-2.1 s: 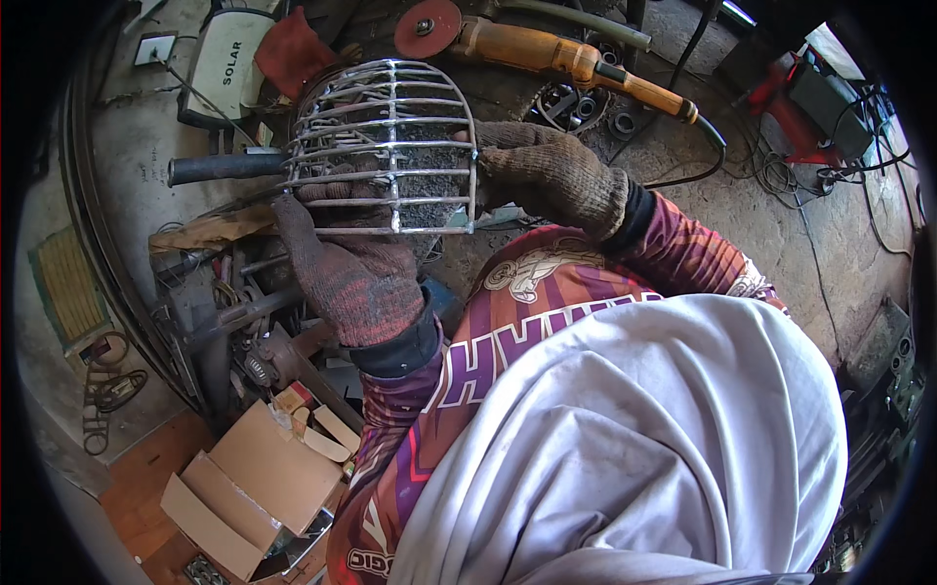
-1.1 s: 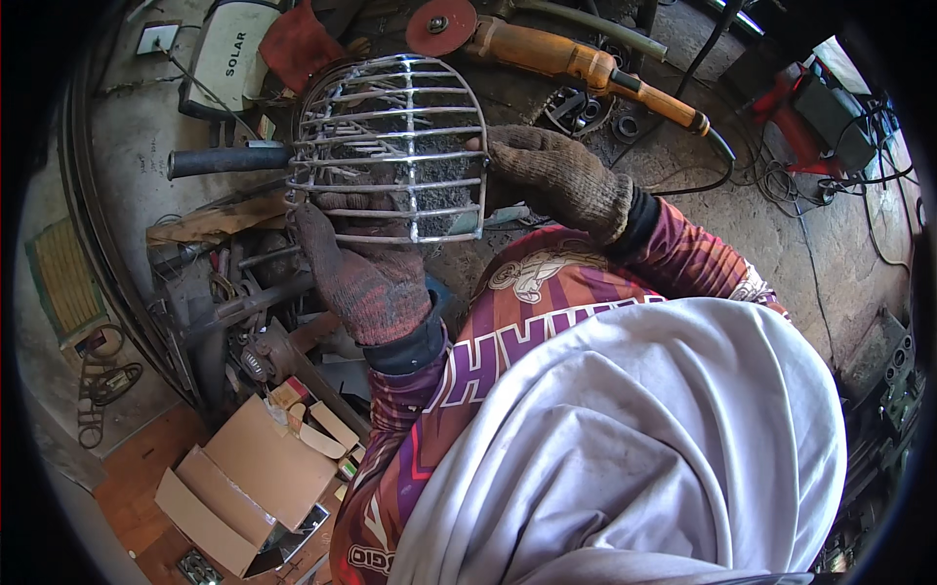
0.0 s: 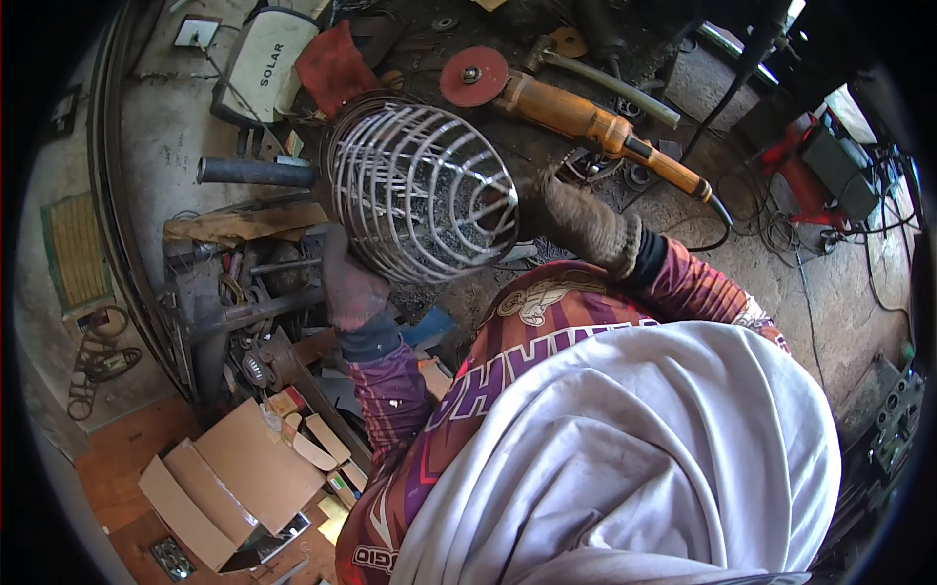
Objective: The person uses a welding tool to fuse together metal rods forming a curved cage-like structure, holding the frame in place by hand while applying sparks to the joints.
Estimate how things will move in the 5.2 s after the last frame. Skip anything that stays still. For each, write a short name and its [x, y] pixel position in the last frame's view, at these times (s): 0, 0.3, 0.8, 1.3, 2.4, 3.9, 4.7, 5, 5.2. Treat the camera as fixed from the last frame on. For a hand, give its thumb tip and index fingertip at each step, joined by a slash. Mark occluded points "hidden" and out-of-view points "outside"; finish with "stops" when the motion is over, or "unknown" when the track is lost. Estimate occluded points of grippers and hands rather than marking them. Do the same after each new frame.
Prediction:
curved metal rod cage: [425, 190] [419, 201] [420, 210] [426, 208] [457, 235] [435, 275] [427, 290] [440, 289] [438, 285]
welding electrode holder with rod: [761, 41] [761, 41] [761, 41] [770, 34] hidden [555, 350] [540, 372] [541, 351] [541, 335]
left hand: [335, 222]/[358, 201] [345, 192]/[357, 194] [363, 188]/[362, 197] [369, 177]/[370, 180] [388, 179]/[386, 180] [399, 273]/[397, 270] [401, 272]/[395, 256] [412, 260]/[406, 260] [408, 254]/[401, 255]
right hand: [528, 186]/[492, 205] [545, 186]/[528, 194] [745, 92]/[757, 86] [734, 46]/[740, 48] [707, 133]/[702, 113] [607, 335]/[632, 312] [614, 311]/[627, 291] unknown

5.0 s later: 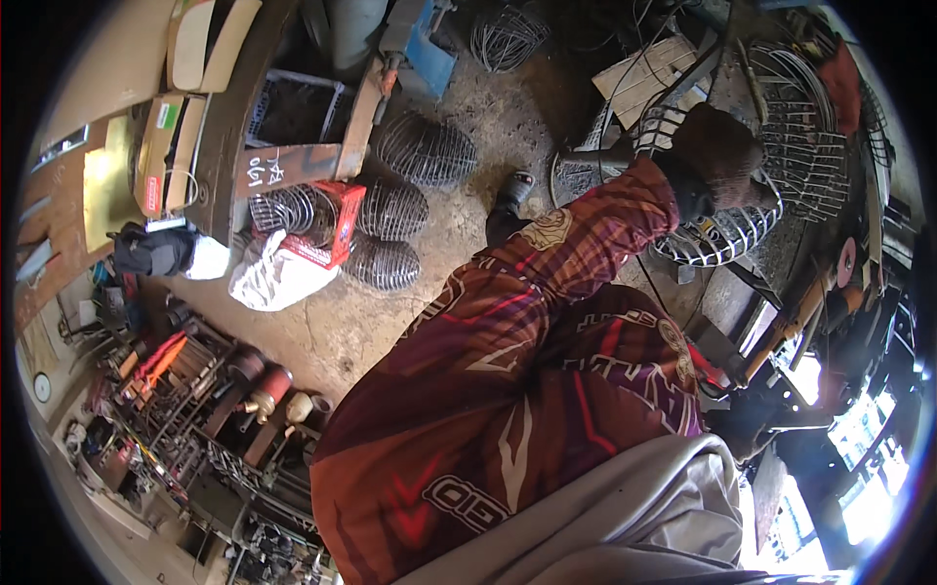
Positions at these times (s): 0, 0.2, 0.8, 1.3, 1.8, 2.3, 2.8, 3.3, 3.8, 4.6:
welding electrode holder with rod: [744, 414] [752, 411] [773, 401] [768, 391] [773, 386] [770, 400] [764, 381] [762, 389] [760, 389] [748, 402]
left hand: [763, 209]/[734, 166] [766, 202]/[739, 160] [760, 191]/[735, 147] [755, 192]/[733, 152] [748, 185]/[730, 149] [746, 183]/[727, 152] [738, 170]/[716, 145] [743, 183]/[722, 149] stops

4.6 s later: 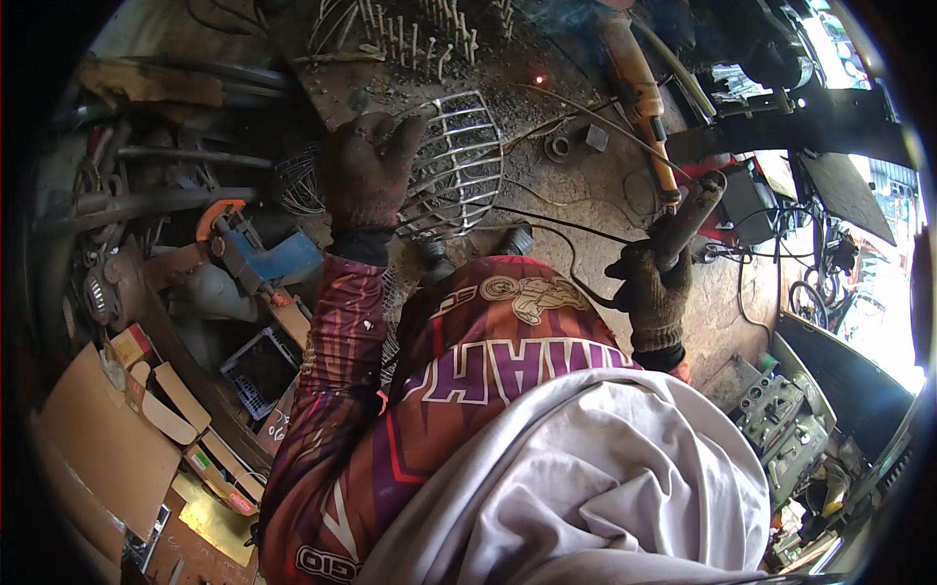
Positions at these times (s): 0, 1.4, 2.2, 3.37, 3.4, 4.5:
welding electrode holder with rod: [688, 216] [673, 202] [671, 213] [675, 214] [674, 213] hidden
left hand: [421, 124]/[388, 126] [405, 127]/[379, 127] stops

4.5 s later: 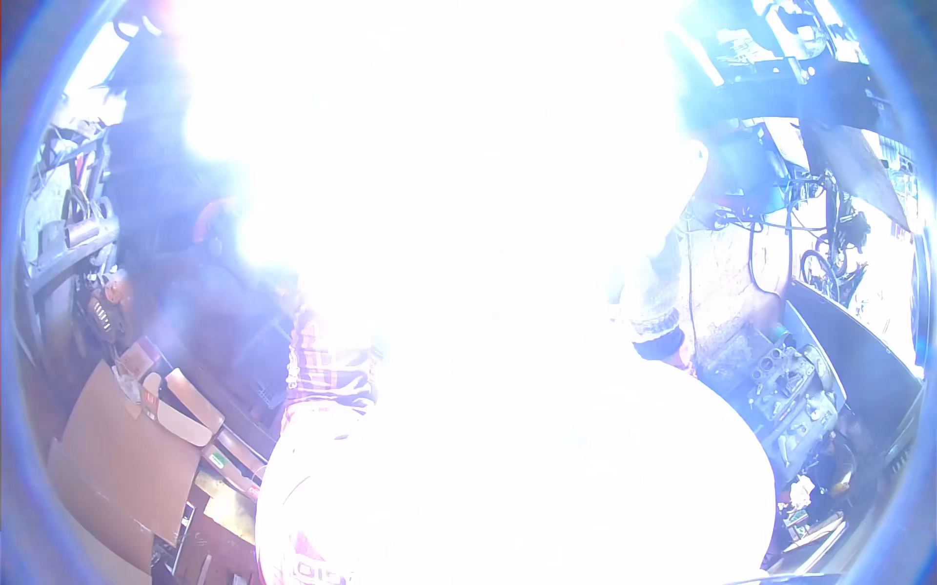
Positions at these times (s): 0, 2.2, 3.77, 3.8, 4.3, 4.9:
right hand: [626, 238]/[631, 211] [623, 245]/[634, 215] [620, 241]/[634, 213] [620, 242]/[633, 212] [608, 244]/[626, 213] [620, 241]/[629, 210]

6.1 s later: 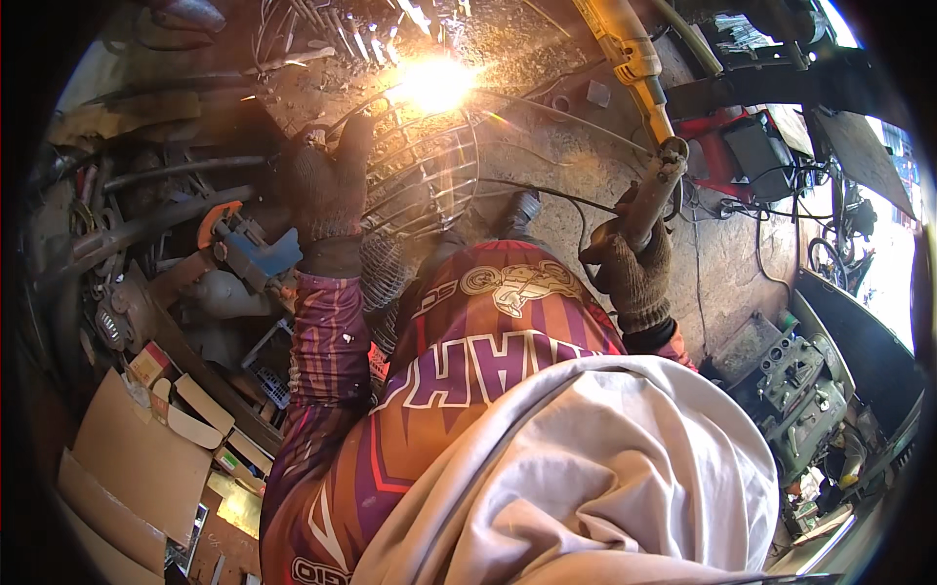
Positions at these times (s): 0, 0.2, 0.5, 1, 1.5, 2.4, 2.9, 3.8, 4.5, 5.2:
left hand: [357, 120]/[331, 125] [361, 118]/[342, 115] [363, 124]/[351, 119] [369, 118]/[349, 128] [362, 117]/[337, 121] [364, 122]/[351, 123] [359, 123]/[342, 126] [367, 101]/[337, 129] [357, 101]/[313, 113] [356, 102]/[322, 118]

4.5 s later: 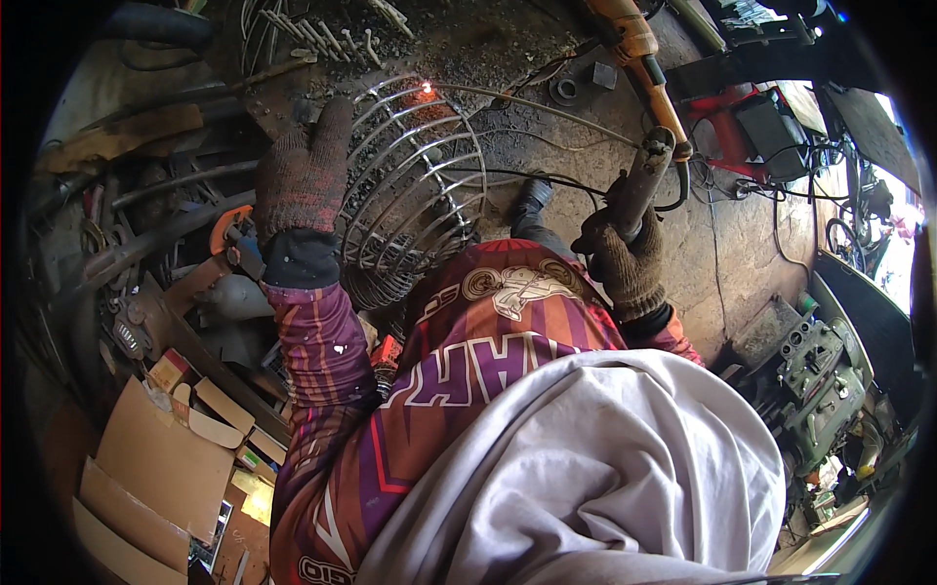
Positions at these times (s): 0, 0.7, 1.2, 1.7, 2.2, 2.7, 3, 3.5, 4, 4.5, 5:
left hand: [342, 107]/[305, 122] [341, 108]/[313, 126] [341, 105]/[316, 124] [341, 108]/[324, 122] [338, 110]/[318, 120] [342, 118]/[326, 114] [340, 109]/[318, 128] [338, 114]/[312, 111] [334, 119]/[311, 114] [328, 123]/[319, 117] [333, 118]/[329, 127]
right hand: [595, 228]/[607, 194] [596, 224]/[602, 201] [595, 227]/[601, 207] [585, 229]/[590, 212] [583, 230]/[590, 209] [593, 228]/[606, 195] [584, 231]/[588, 213] [585, 231]/[588, 216] [578, 231]/[597, 194] [591, 228]/[611, 190] [580, 231]/[594, 200]

